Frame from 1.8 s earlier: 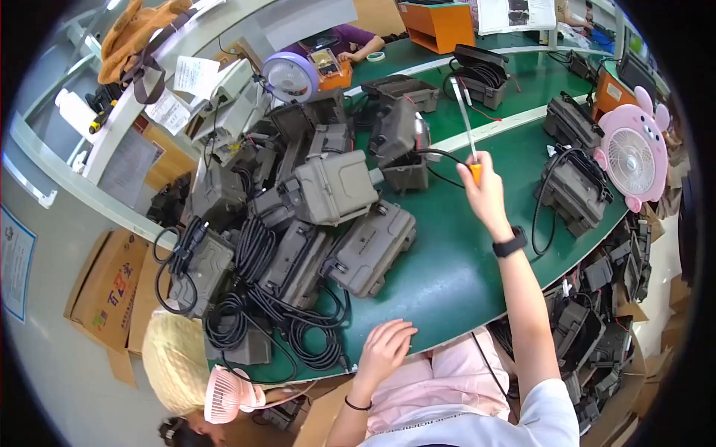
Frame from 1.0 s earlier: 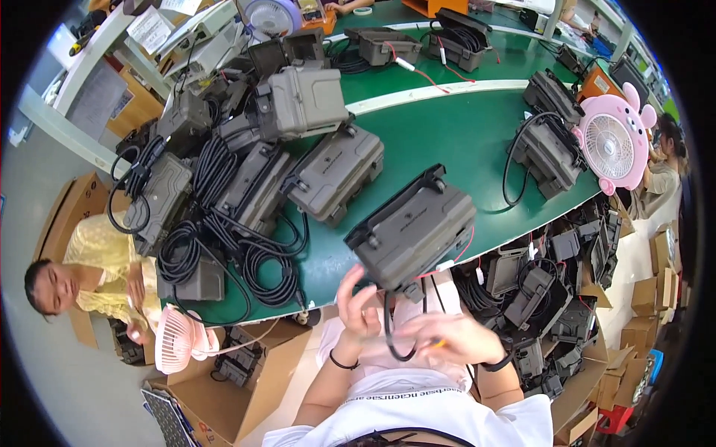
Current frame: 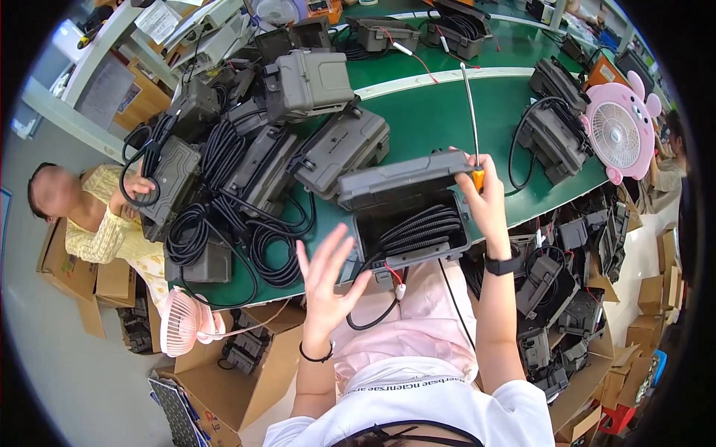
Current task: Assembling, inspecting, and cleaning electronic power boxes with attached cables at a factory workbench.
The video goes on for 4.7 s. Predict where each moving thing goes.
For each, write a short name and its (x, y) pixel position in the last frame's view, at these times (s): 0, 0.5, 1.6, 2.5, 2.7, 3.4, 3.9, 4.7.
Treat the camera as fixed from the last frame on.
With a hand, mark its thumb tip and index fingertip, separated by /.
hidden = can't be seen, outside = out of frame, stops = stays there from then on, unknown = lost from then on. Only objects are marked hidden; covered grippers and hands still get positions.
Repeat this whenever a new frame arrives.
yellow-handled screwdriver: (477, 160) (469, 169) (480, 181) stops
grey hinged power box: (408, 218) (405, 204) (411, 212) stops
coiled black cable: (420, 231) (426, 236) (299, 243) stops
red wire with white connector: (399, 289) (399, 289) (399, 289) (399, 289) (390, 283) (388, 283) (367, 233) (408, 236)
left hand: (369, 272)/(352, 237) (413, 269)/(403, 224) (364, 283)/(346, 253) (383, 299)/(393, 281) (380, 301)/(397, 291) (380, 300)/(388, 292) (356, 268)/(362, 254) (416, 268)/(400, 245)
right hand: (453, 177)/(469, 171) (443, 185)/(458, 179) (454, 193)/(469, 191) stops

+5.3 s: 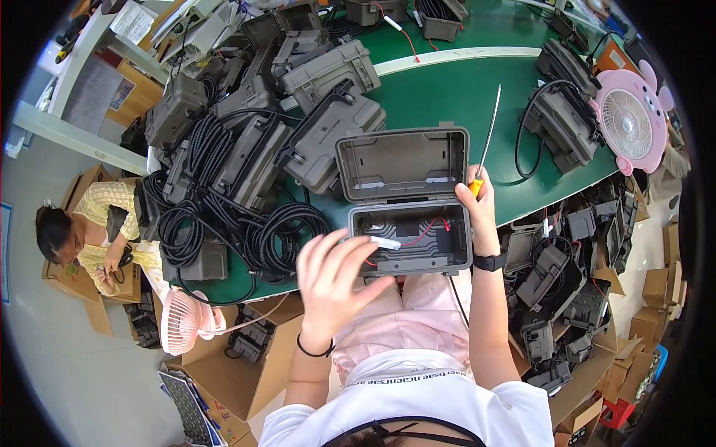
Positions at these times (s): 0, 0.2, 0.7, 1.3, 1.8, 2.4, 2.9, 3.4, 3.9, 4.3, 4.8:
yellow-handled screwdriver: (480, 170) (479, 170) (491, 177) (517, 183) (494, 185) (498, 193) stops
grey hinged power box: (406, 203) (406, 203) (410, 209) (413, 217) (410, 209) stops
left hand: (392, 275)/(371, 243) (379, 288)/(366, 262) (363, 273)/(379, 256) (358, 265)/(376, 247) (377, 241)/(364, 233) (374, 251)/(353, 241) (391, 255)/(382, 241) (378, 226)/(362, 219) (383, 248)/(370, 231) (383, 242)/(365, 235) (377, 239)/(366, 239)
right hand: (454, 185)/(468, 181) (452, 184)/(467, 180) (457, 191)/(478, 186) (478, 202)/(500, 198) (462, 215)/(486, 205) (464, 224)/(488, 211) (467, 205)/(485, 204) stops

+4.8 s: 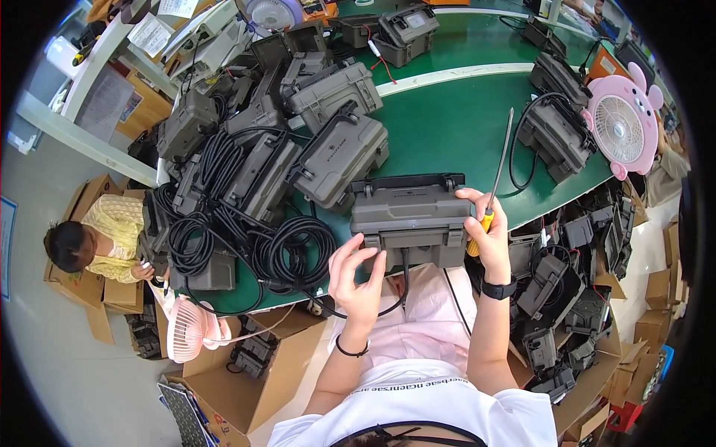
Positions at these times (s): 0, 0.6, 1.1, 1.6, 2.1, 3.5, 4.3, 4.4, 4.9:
yellow-handled screwdriver: (491, 202) (492, 202) (500, 214) (487, 231) (470, 221) (485, 247) (456, 259) (455, 258) (450, 261)
grey hinged power box: (411, 220) (412, 220) (410, 221) (414, 233) (413, 239) (403, 220) stops
left hand: (381, 251)/(371, 251) (376, 233)/(367, 223) (376, 270)/(371, 237) (394, 282)/(378, 249) (393, 282)/(372, 243) (404, 260)/(376, 231) (405, 259)/(383, 242) (405, 261)/(382, 239) (404, 261)/(367, 231)
right hand: (465, 218)/(481, 217) (464, 218)/(482, 218) (468, 226)/(482, 225) (463, 241)/(474, 221) (464, 233)/(472, 219) (475, 261)/(484, 242) (475, 285)/(472, 262) (474, 286)/(471, 263) (468, 287)/(464, 261)

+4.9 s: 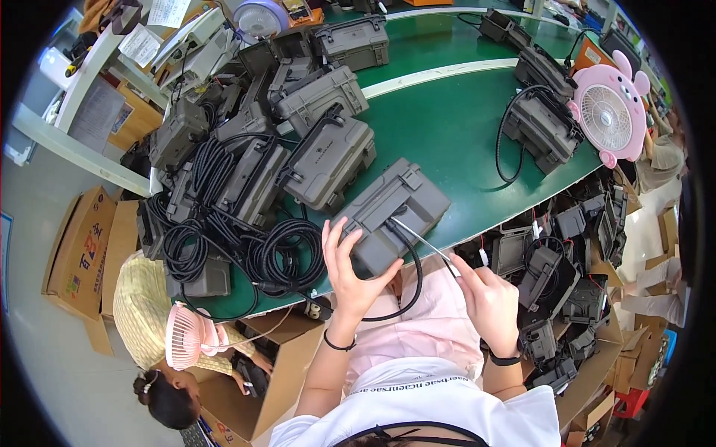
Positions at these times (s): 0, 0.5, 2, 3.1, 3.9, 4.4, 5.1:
yellow-handled screwdriver: (442, 256) (436, 262) (471, 246) (437, 231) (486, 220) (486, 210) (207, 182)
grey hinged power box: (390, 213) (386, 215) (386, 232) (381, 261) (421, 243) (389, 233) (186, 200)
coiled black cable: (291, 253) (291, 253) (291, 253) (291, 253) (297, 251) (234, 278) (158, 192)
left hand: (396, 259)/(357, 230) (389, 260)/(355, 238) (382, 273)/(331, 229) (367, 272)/(365, 251) (313, 248)/(285, 221) (202, 299)/(173, 289) (133, 202)/(121, 193)
right hand: (461, 281)/(455, 255) (453, 284)/(442, 264) (472, 278)/(466, 260) (415, 283)/(430, 227) (458, 274)/(480, 219) (433, 284)/(468, 218) (202, 235)/(205, 180)

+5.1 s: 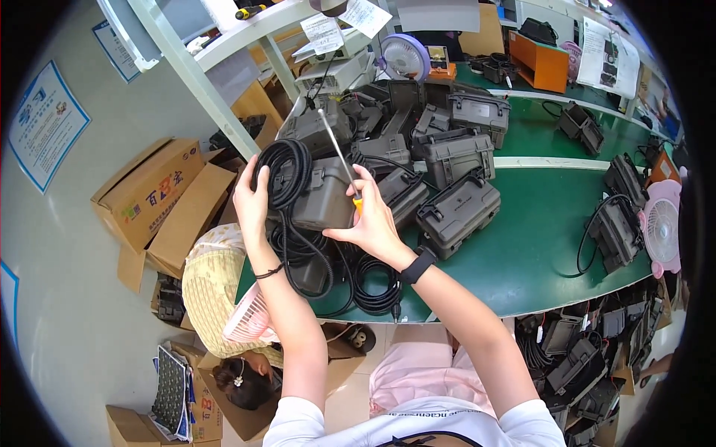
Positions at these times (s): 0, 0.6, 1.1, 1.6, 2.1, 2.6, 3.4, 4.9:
yellow-handled screwdriver: (352, 187) (402, 164) (438, 171) (521, 153) (518, 137) (547, 241) (558, 313) (531, 283)
grey hinged power box: (324, 193) (360, 145) stops
coiled black cable: (282, 173) (284, 207) (300, 212) stops
grey hinged power box: (479, 116) (479, 116) (479, 116) (479, 116) (487, 119) (533, 195) (467, 264) (477, 283)
coiled black cable: hidden hidden hidden hidden hidden (551, 204) (485, 297) (434, 325)
red wire with white connector: hidden hidden hidden hidden hidden (575, 228) (470, 337) (468, 347)
left hand: (260, 170)/(249, 156) (262, 207)/(253, 197) (311, 205)/(300, 185) (458, 316)/(467, 300) (459, 321)/(462, 301) (466, 319)/(465, 289) (432, 280)/(415, 260) (425, 340)/(404, 320)
right hand: (327, 231)/(352, 184) (354, 187)/(397, 166) (415, 182)/(427, 164) (509, 147)/(515, 141) (495, 130)/(509, 132) (519, 240)/(531, 240) (536, 318)/(542, 299) (514, 293)/(522, 294)

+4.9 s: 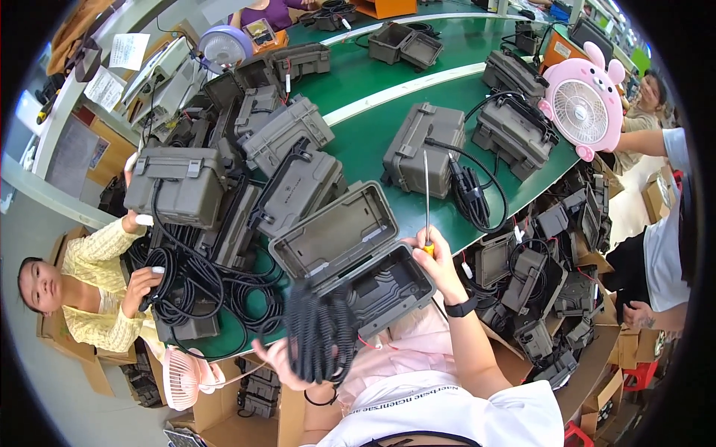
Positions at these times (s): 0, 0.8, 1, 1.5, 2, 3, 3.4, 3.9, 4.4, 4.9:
coiled black cable: (320, 333) (256, 304) stops
red wire with white connector: (367, 342) (367, 342) (367, 342) (367, 342) (367, 342) (367, 342) (367, 342) (347, 345) (355, 358) (357, 317)
left hand: (325, 345)/(290, 337) (262, 323)/(225, 316) (271, 340)/(245, 341) (371, 337)/(358, 318) (370, 335)/(362, 318) (368, 335)/(362, 320) (370, 336)/(362, 320) (347, 350)/(334, 332) (342, 363)/(347, 349) (347, 321)/(342, 314)

